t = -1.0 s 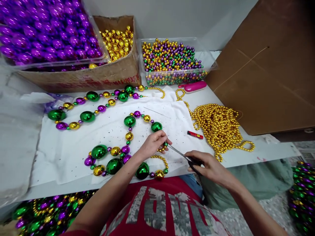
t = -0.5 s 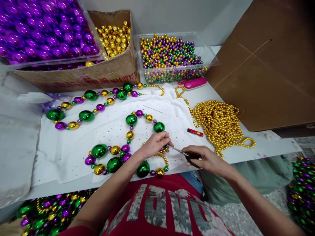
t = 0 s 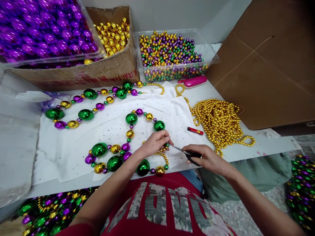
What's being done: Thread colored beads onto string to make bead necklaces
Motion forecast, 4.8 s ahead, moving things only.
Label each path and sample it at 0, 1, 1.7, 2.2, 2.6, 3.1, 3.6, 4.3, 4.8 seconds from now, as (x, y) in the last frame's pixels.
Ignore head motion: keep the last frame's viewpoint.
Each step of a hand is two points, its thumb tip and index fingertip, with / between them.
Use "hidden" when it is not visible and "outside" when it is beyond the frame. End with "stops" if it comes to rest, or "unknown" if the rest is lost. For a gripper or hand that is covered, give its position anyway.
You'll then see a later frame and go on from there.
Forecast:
black-handled scissors: (186, 153) (195, 148) stops
red lighter: (195, 131) (195, 131) (195, 131) (194, 128) (202, 145) (182, 151) (178, 148) (177, 152) (176, 151)
left hand: (171, 138)/(168, 141) (174, 141)/(172, 145) (172, 145)/(180, 138) (169, 146)/(166, 142) (170, 142)/(168, 143) (170, 142)/(169, 142) (169, 143)/(170, 143) (170, 146)/(171, 145) (171, 147)/(171, 146)
right hand: (186, 161)/(181, 153) (203, 153)/(196, 143) (213, 163)/(208, 160) (194, 128)/(193, 127) (199, 148)/(200, 145) (185, 143)/(174, 151) (179, 146)/(176, 149) (178, 145)/(179, 151) (177, 144)/(178, 149)

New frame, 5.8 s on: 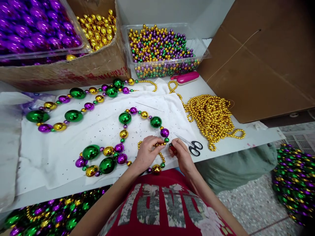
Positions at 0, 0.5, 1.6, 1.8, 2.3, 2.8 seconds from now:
red lighter: (173, 149) (172, 149) (184, 130) (180, 129) (183, 137) (183, 137)
large green, purple and gold bead necklace: (123, 144) (123, 144) (122, 145) (120, 146) (118, 154) (115, 163)
left hand: (165, 145)/(165, 145) (165, 146)/(165, 146) (160, 142)/(161, 143) (155, 145)/(158, 146) (140, 140)/(140, 150) (135, 157)/(139, 158)
right hand: (173, 141)/(174, 147) (173, 141)/(173, 147) (182, 133)/(182, 132) (179, 131)/(178, 128) (150, 148)/(142, 140) (146, 156)/(140, 145)

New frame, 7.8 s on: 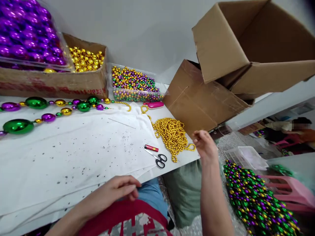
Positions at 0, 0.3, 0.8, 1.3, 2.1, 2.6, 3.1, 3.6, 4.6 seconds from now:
short gold bead strand: hidden hidden (181, 134) (227, 129) (174, 120) (171, 127) (145, 143) (136, 160) (141, 173)
left hand: (144, 183)/(149, 188) (179, 148)/(189, 154) (185, 133)/(185, 135) (229, 102)/(216, 117) (158, 115)/(158, 118) (165, 112)/(170, 114) (131, 134)/(128, 140) (103, 173)/(106, 175) (113, 209)/(122, 218)
right hand: (199, 132)/(198, 135) (190, 180)/(188, 187) (189, 215)/(183, 217) (207, 136)/(205, 118) (189, 131)/(185, 127) (158, 150)/(153, 139) (182, 226)/outside (158, 160)/(157, 147) (160, 164)/(157, 155)

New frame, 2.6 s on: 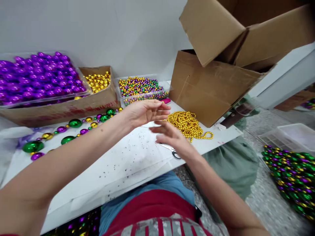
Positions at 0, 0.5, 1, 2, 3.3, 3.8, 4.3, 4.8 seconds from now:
black-handled scissors: (173, 151) (173, 151) (173, 151) (171, 150) (156, 135) stops
short gold bead strand: (169, 117) (152, 135) (145, 148) (149, 156) (143, 156) (143, 179) (143, 185) (144, 186)
left hand: (161, 104)/(165, 106) (139, 130)/(138, 135) (122, 158)/(125, 161) (131, 180)/(139, 186) (94, 187)/(99, 190) (103, 192)/(107, 195) unknown
right hand: (160, 137)/(156, 130) (206, 208)/(209, 219) (171, 150)/(167, 139) (175, 155)/(170, 147) (174, 138)/(175, 137) (178, 161)/(180, 163) (174, 169)/(174, 169) (175, 173)/(173, 172)

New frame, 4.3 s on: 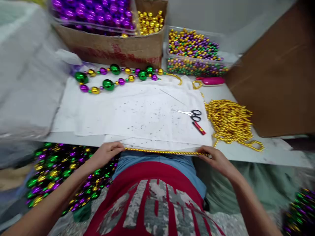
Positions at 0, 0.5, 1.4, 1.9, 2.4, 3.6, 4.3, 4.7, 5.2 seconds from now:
short gold bead strand: (160, 151) (163, 154) (163, 152) (160, 149) (158, 150) (162, 115) (156, 123) stops
right hand: (200, 155)/(198, 155) (198, 160)/(195, 157) (197, 158)/(194, 157) (199, 155)/(195, 156) (197, 156)/(196, 158) (187, 129)/(184, 131) (184, 125)/(182, 127) (192, 128)/(191, 130) (150, 146)/(146, 142)

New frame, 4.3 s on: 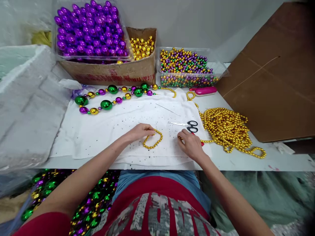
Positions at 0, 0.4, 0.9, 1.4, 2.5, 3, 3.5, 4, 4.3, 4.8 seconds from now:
black-handled scissors: (187, 125) (187, 125) (187, 125) (187, 125) (190, 158) (201, 154) (180, 121) (185, 121) stops
left hand: (155, 132)/(155, 133) (117, 121)/(120, 115) (142, 130)/(145, 125) (149, 143)/(147, 147) (162, 130)/(158, 133) (158, 134)/(155, 137) (153, 129)/(151, 132) (154, 129)/(152, 132) (154, 127)/(152, 130) (158, 127)/(156, 131)
right hand: (181, 139)/(180, 141) (190, 141)/(189, 142) (147, 167)/(144, 162) (214, 168)/(212, 174) (199, 157)/(184, 156) (200, 158)/(198, 151) (183, 125)/(181, 121) (180, 141)/(179, 142) (200, 170)/(200, 174) (214, 111)/(209, 114)

